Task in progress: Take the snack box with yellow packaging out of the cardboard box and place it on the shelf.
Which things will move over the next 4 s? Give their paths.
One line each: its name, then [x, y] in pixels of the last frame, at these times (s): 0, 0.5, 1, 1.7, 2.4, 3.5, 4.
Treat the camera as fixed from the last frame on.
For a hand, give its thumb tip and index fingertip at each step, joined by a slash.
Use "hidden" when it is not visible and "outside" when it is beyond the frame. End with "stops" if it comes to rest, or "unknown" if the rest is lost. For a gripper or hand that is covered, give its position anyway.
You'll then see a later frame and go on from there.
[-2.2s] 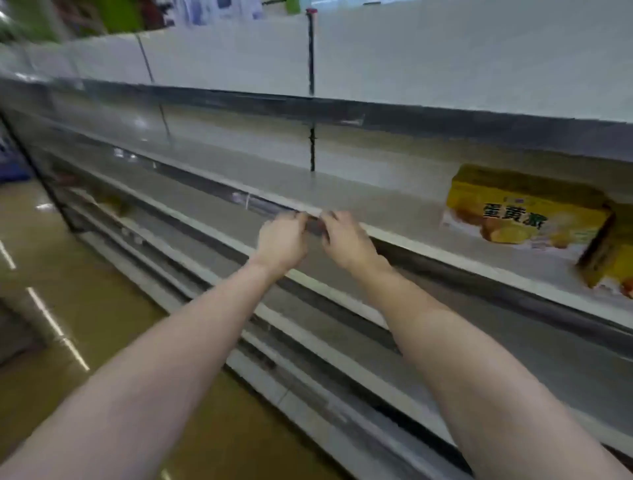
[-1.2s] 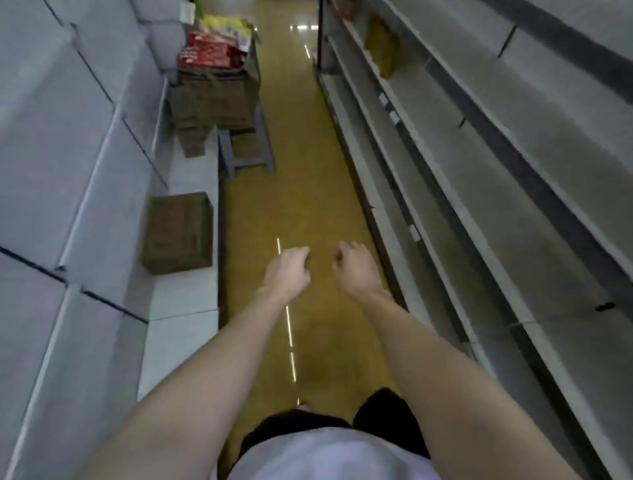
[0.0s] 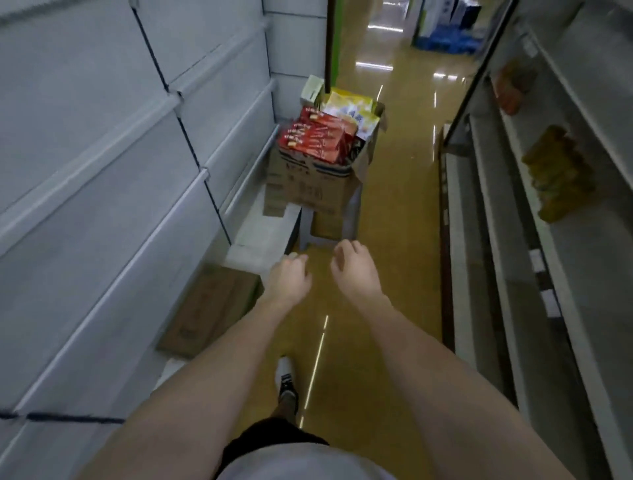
yellow egg-yolk pie box: [351, 118] [351, 118] [351, 118] [350, 114] [385, 103] outside hidden
left hand: [307, 270]/[305, 261] [308, 167]/[309, 160] [340, 109]/[341, 104] [342, 111]/[348, 98] [376, 93]/[387, 85] outside unknown
right hand: [337, 260]/[338, 256] [340, 168]/[341, 163] [358, 115]/[361, 110] [349, 113]/[357, 107] [384, 105]/[401, 98] outside unknown

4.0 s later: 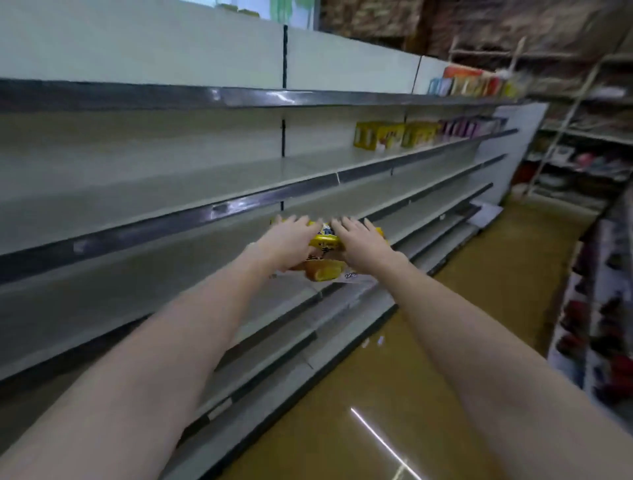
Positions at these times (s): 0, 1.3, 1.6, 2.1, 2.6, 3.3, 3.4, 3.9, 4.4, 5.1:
yellow egg-yolk pie box: [325, 251] [418, 153] [416, 146] [405, 142] [400, 140] [407, 138] [408, 138] [407, 138] [415, 138] hidden
left hand: [317, 249]/[321, 218] [420, 147]/[415, 132] [417, 141]/[410, 129] [407, 140]/[399, 128] [398, 145]/[391, 127] [406, 146]/[396, 126] [404, 146]/[396, 127] [404, 145]/[394, 128] [394, 147]/[388, 144] [430, 296]/[424, 302]
right hand: [331, 249]/[333, 216] [419, 150]/[426, 133] [418, 146]/[423, 128] [406, 145]/[406, 130] [399, 142]/[398, 127] [403, 143]/[402, 128] [404, 142]/[403, 127] [402, 143]/[398, 128] [400, 146]/[395, 142] [424, 280]/[416, 281]

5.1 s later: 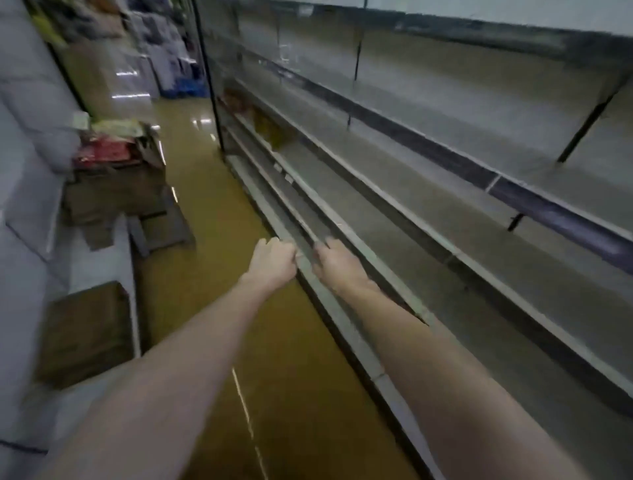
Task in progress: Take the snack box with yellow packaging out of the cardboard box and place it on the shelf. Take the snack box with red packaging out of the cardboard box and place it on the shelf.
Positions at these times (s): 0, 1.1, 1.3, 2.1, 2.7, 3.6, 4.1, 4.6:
red Choco Pie box: hidden [111, 134] [111, 134] [111, 134] [110, 132] [127, 121] [167, 115] [234, 128]
left hand: [292, 255]/[291, 257] [122, 203]/[124, 199] [111, 181]/[112, 178] [85, 130]/[85, 128] [105, 136]/[107, 128] [123, 122]/[125, 116] [164, 112]/[171, 104] [232, 117]/[246, 112]
right hand: [315, 260]/[317, 254] [147, 191]/[149, 186] [143, 172]/[141, 167] [110, 128]/[112, 125] [115, 131]/[118, 127] [124, 124]/[132, 117] [163, 114]/[176, 108] [237, 124]/[248, 115]

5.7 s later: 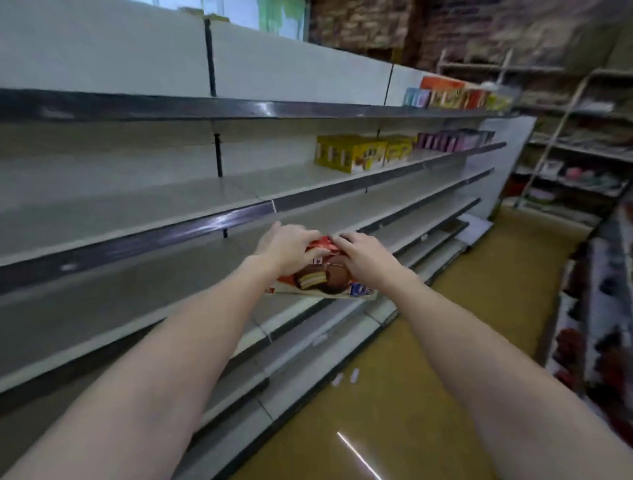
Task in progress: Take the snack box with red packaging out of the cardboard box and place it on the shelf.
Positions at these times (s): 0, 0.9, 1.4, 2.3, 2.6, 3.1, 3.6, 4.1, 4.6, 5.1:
red Choco Pie box: [321, 270] [428, 188] [395, 171] [312, 163] [309, 159] [303, 155] [296, 152] [297, 150] [304, 151] [304, 151]
left hand: [327, 250]/[318, 241] [432, 173]/[419, 171] [397, 157]/[385, 154] [313, 169]/[303, 143] [309, 167]/[299, 141] [301, 172]/[295, 140] [293, 168]/[288, 138] [291, 166]/[291, 136] [283, 169]/[282, 159] [253, 198]/[244, 193]
right hand: [335, 256]/[331, 236] [434, 184]/[429, 166] [398, 166]/[394, 149] [318, 155]/[313, 147] [311, 168]/[310, 143] [304, 169]/[303, 139] [299, 165]/[297, 134] [299, 164]/[299, 132] [304, 163]/[296, 150] [268, 195]/[261, 189]

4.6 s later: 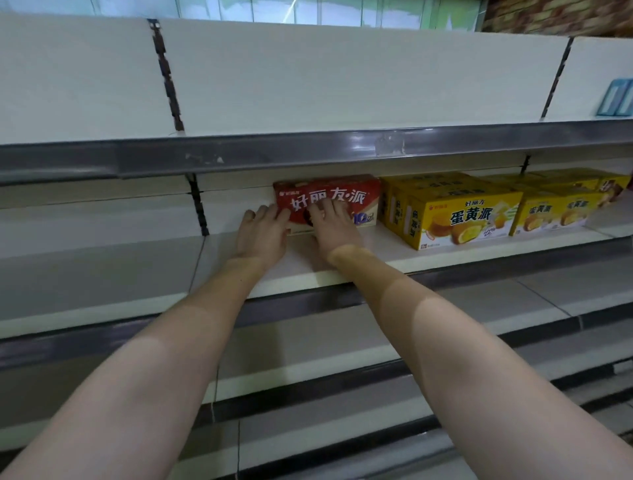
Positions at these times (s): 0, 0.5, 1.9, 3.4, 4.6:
left hand: [279, 236]/[282, 219] [96, 318]/[97, 302] unknown
right hand: [319, 228]/[312, 204] [155, 305]/[153, 290] unknown

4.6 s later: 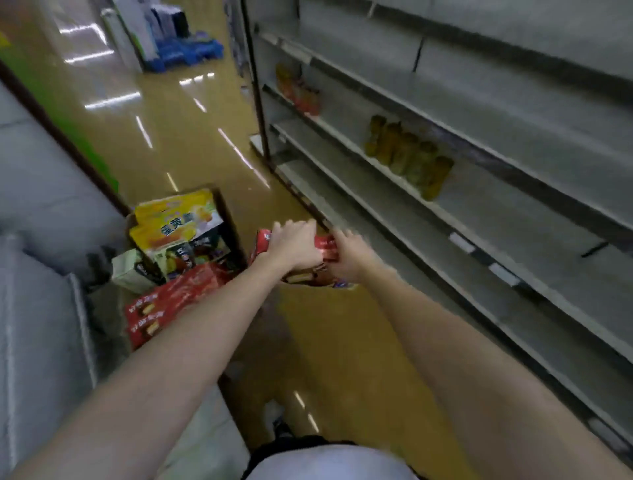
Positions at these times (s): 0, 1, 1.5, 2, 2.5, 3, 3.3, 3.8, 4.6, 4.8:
red Choco Pie box: [316, 260] outside hidden hidden hidden hidden hidden hidden hidden hidden
left hand: [319, 253]/[312, 239] outside unknown
right hand: [329, 265]/[330, 239] outside unknown

